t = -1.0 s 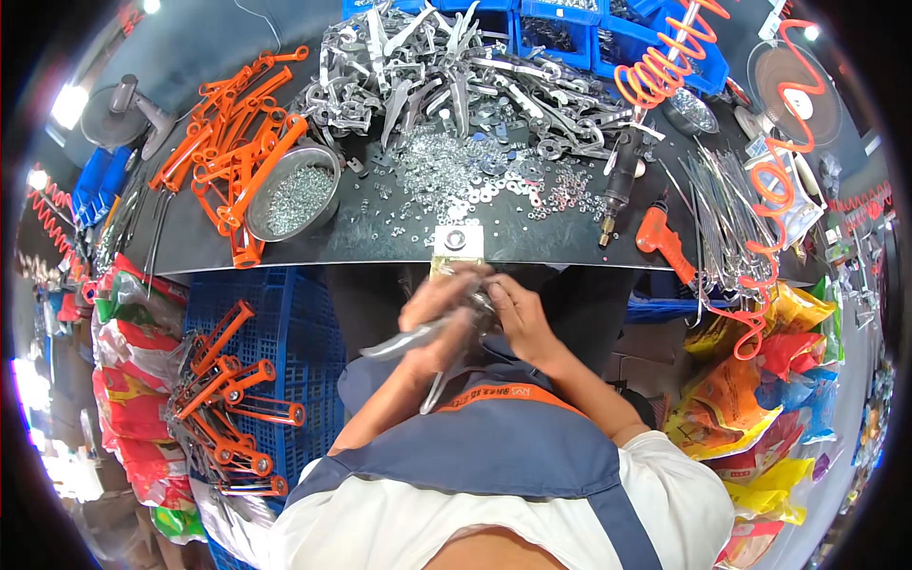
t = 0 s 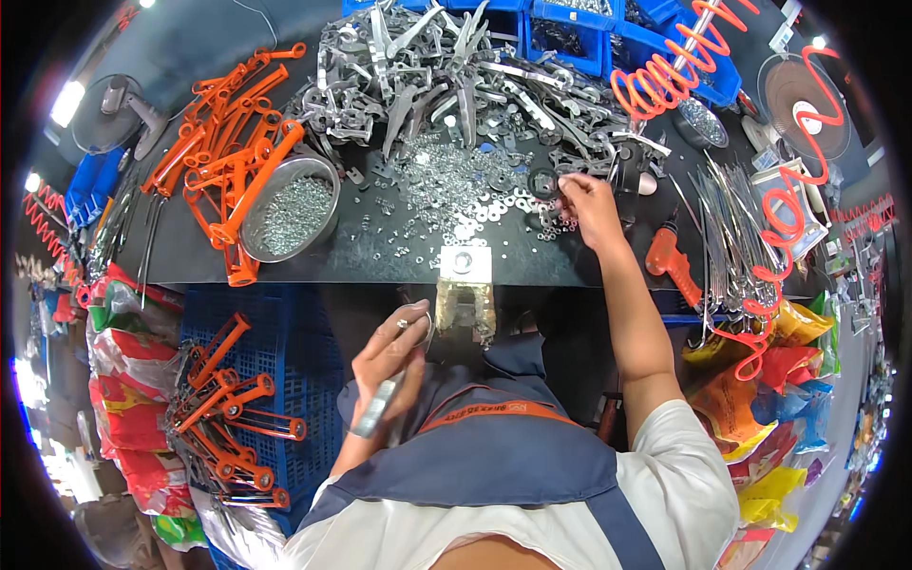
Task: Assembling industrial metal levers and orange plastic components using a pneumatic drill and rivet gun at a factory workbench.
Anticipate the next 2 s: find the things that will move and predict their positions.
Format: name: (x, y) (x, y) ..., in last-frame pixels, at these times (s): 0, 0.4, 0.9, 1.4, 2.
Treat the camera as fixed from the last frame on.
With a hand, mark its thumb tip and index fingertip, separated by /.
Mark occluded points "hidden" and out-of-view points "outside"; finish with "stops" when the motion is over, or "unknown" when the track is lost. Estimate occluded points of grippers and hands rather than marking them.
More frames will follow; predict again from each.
silver metal lever assembly: (390, 376) (444, 365) (462, 349) (466, 345) (469, 343)
black plastic ring: (543, 184) (514, 245) (465, 305) (468, 303) (471, 299)
left hand: (420, 349)/(431, 323) (470, 329)/(470, 302) (443, 340)/(446, 315) (466, 327)/(464, 318) (243, 195)/(231, 203)
right hand: (559, 182)/(552, 184) (531, 251)/(525, 243) (490, 302)/(485, 295) (501, 311)/(486, 298) (528, 290)/(516, 275)

